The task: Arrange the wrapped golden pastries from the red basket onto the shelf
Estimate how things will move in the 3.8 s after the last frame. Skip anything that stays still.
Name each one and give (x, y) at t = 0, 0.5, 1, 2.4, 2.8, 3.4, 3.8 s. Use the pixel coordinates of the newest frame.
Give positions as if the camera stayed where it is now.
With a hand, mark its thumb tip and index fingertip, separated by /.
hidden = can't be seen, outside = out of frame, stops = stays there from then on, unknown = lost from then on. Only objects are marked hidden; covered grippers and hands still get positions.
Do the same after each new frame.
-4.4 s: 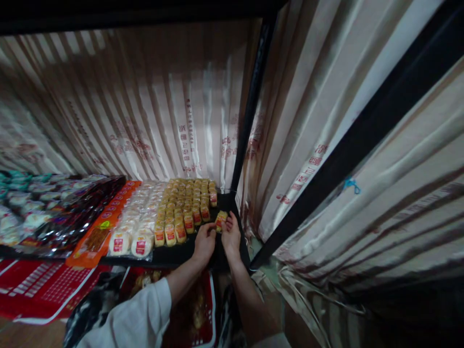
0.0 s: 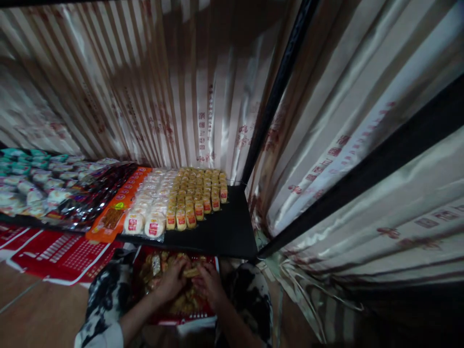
wrapped golden pastry: (191, 273) (211, 240) (220, 226) (225, 196) stops
right hand: (196, 261)/(199, 265) (218, 241)/(221, 237) (228, 230)/(233, 224) (229, 198)/(230, 192) (227, 198)/(226, 195) (230, 203)/(229, 199) (225, 217)/(222, 211)

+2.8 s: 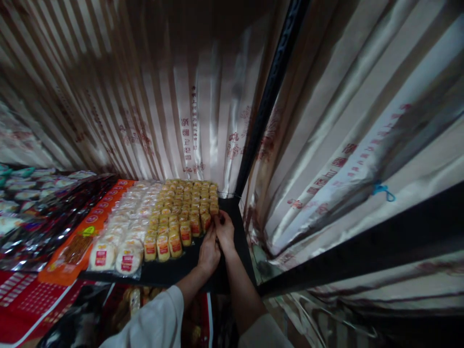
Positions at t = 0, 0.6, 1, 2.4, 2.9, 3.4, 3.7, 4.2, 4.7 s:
wrapped golden pastry: hidden hidden hidden hidden hidden (169, 332) (170, 329) (174, 323) (198, 279)
left hand: (216, 243)/(221, 225) (208, 236)/(207, 220) (206, 236)/(207, 223) (183, 338)/(185, 327) (175, 329)/(174, 324) (170, 318)/(167, 321) (163, 318)/(161, 314) (164, 315)/(165, 301) (195, 265)/(192, 256)
right hand: (217, 216)/(217, 211) (221, 223)/(220, 217) (215, 242)/(211, 234) unknown

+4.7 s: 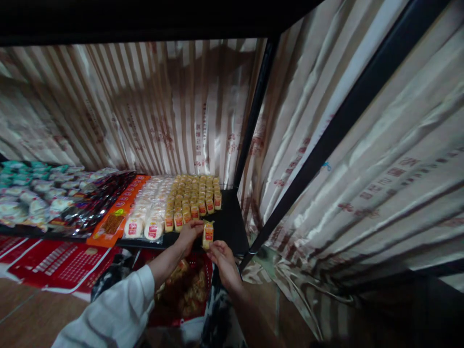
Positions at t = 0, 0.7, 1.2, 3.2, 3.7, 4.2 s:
wrapped golden pastry: (208, 235) (227, 206) (229, 187) (222, 184) stops
wrapped golden pastry: hidden hidden hidden hidden (174, 294) (174, 281)
left hand: (206, 227)/(203, 223) (221, 208)/(224, 199) (225, 194)/(227, 189) (165, 288)/(169, 285) (168, 296)/(170, 291) (170, 281)/(171, 272)
right hand: (211, 242)/(213, 245) (228, 211)/(230, 207) (231, 190)/(232, 187) (184, 286)/(179, 287) unknown

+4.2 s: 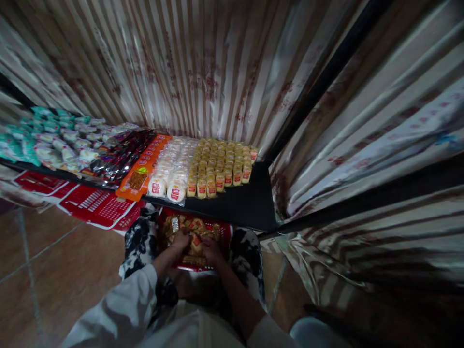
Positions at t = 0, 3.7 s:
wrapped golden pastry: (195, 240) (255, 161)
left hand: (191, 239)/(191, 231) (262, 202)/(269, 191)

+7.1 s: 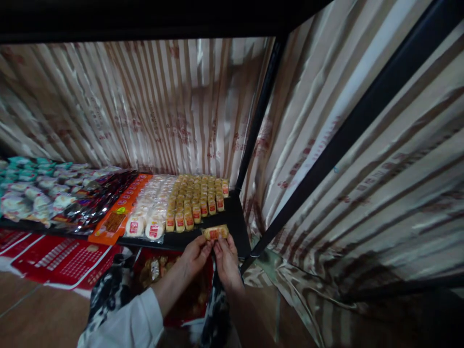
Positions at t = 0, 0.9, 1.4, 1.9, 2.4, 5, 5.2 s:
wrapped golden pastry: (216, 232) (225, 204) (228, 195) stops

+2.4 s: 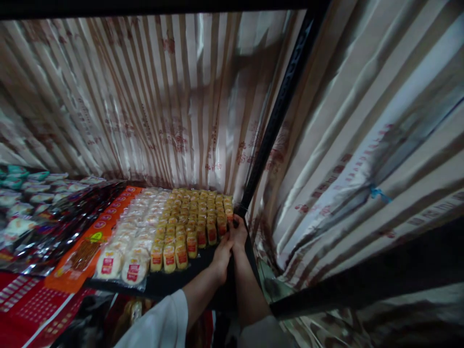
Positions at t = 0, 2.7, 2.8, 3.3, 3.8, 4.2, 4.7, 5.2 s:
wrapped golden pastry: hidden (159, 338) (162, 338) (193, 306) (234, 247) (236, 222) (231, 221) (230, 225)
left hand: (231, 241)/(230, 234) (155, 337)/(151, 327) (157, 342)/(154, 332) (192, 323)/(185, 316) (228, 263)/(226, 251) (237, 237)/(236, 229) (231, 237)/(232, 231) (230, 243)/(232, 237)
right hand: (231, 221)/(233, 215) (168, 332)/(169, 325) (169, 338)/(171, 324) (193, 309)/(201, 289) (236, 247)/(243, 236) (238, 225)/(239, 219) (232, 225)/(238, 218) (232, 228)/(238, 218)

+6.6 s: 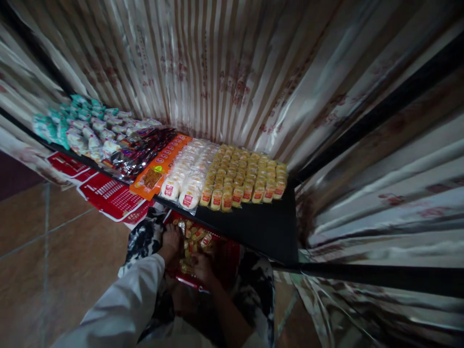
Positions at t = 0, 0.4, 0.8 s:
left hand: (174, 233)/(177, 231) (175, 231)/(179, 226) (191, 253)/(198, 239)

